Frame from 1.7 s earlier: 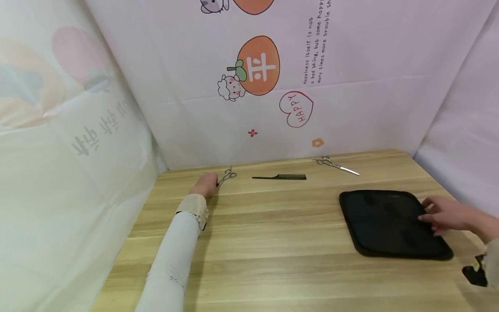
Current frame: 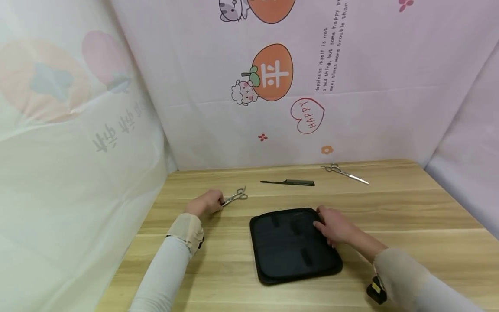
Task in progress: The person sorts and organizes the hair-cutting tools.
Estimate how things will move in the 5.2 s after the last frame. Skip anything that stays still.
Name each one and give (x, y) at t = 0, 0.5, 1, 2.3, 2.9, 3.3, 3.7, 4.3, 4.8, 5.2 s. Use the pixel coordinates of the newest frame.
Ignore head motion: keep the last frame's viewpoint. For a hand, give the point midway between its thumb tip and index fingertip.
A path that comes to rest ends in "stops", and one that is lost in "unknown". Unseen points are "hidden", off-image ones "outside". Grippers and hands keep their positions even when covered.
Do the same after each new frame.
black zippered tool case: (294, 244) (292, 246) (284, 240) stops
silver thinning scissors: (231, 199) (233, 200) (231, 198) (263, 203) (273, 206) (280, 207) (291, 207) (297, 212) stops
left hand: (226, 207) (227, 204) (227, 204) (258, 204) (268, 209) (262, 210) (255, 217) (261, 232) stops
right hand: (320, 219) (317, 218) (316, 221) (284, 203) (285, 209) (295, 209) (306, 209) (314, 215) (311, 216) (307, 216)

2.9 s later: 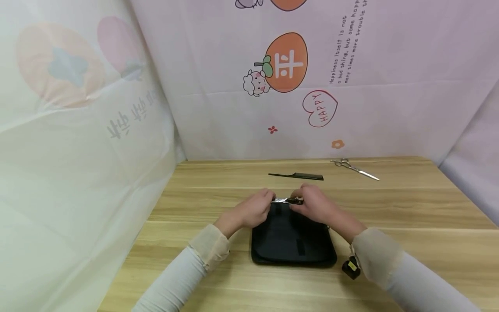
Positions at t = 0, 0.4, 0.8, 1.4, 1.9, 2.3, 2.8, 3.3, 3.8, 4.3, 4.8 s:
silver thinning scissors: (282, 200) (290, 202) (301, 202) (306, 206) (304, 207) (303, 208) (296, 208) (292, 208) (291, 208) (287, 208) (286, 208)
left hand: (278, 202) (271, 203) (265, 211) (270, 225) stops
right hand: (295, 203) (304, 204) (316, 204) (323, 210) (321, 211) (316, 211) (312, 212) (310, 210) (310, 211) (305, 213) (302, 213)

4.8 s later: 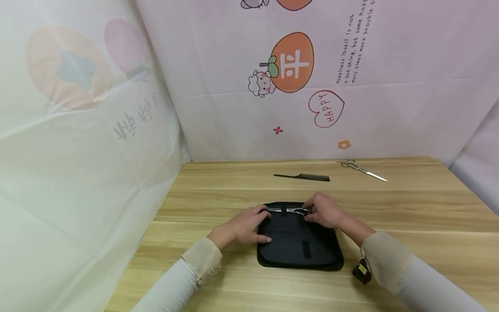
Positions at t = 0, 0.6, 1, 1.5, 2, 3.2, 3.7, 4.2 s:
silver cutting scissors: (363, 170) (363, 170) (363, 170) (363, 170) (360, 170) (361, 175) (358, 183) (356, 193)
right hand: (308, 214) (307, 215) (310, 212) (336, 193) (366, 178) (379, 183) unknown

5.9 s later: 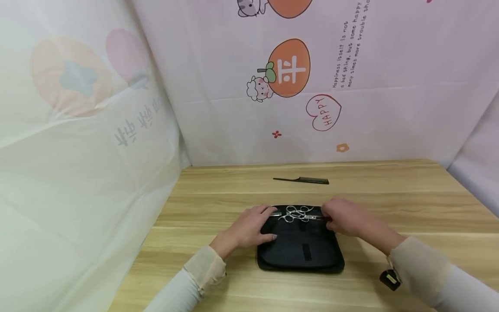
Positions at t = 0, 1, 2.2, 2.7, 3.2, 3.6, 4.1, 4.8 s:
silver cutting scissors: (306, 217) (292, 228) (276, 223) (272, 224) (275, 224) (283, 224) (288, 225) (292, 225)
left hand: (282, 222) (292, 232) (278, 226) (274, 226) (279, 226) (285, 227) (289, 227) (292, 227)
right hand: (335, 223) (317, 230) (328, 229) (325, 234) (324, 235) unknown

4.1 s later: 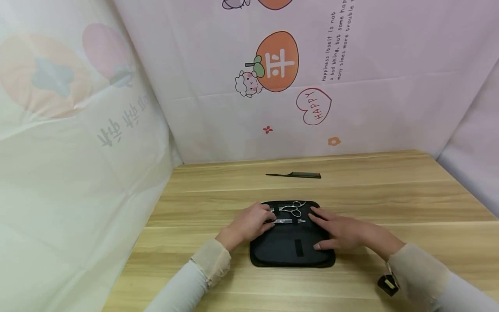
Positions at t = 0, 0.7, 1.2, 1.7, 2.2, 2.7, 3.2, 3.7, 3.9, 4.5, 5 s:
silver cutting scissors: (279, 221) (283, 221) (285, 221) (286, 222) (287, 222) stops
left hand: (280, 223) (284, 223) (284, 223) (288, 224) (289, 224) (293, 224) (295, 222) (294, 222) (293, 221) (288, 191) (286, 177)

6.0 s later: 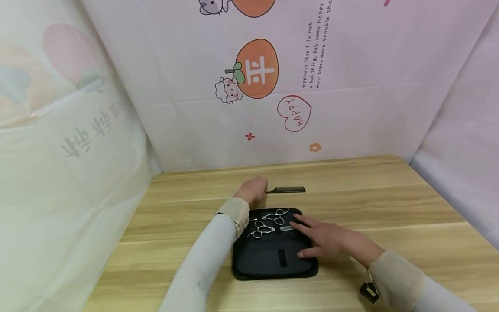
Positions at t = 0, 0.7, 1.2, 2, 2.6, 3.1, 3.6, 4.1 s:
black tail comb: (278, 190) (267, 195) (264, 197) (271, 208) (273, 231) (274, 239) (281, 246) (283, 246)
left hand: (268, 193) (258, 201) (255, 204) (255, 219) (256, 237) (258, 244) (268, 250) (272, 249)
right hand: (298, 239) (297, 239) (297, 239) (297, 238) (302, 232) (300, 228) (302, 242) (314, 244)

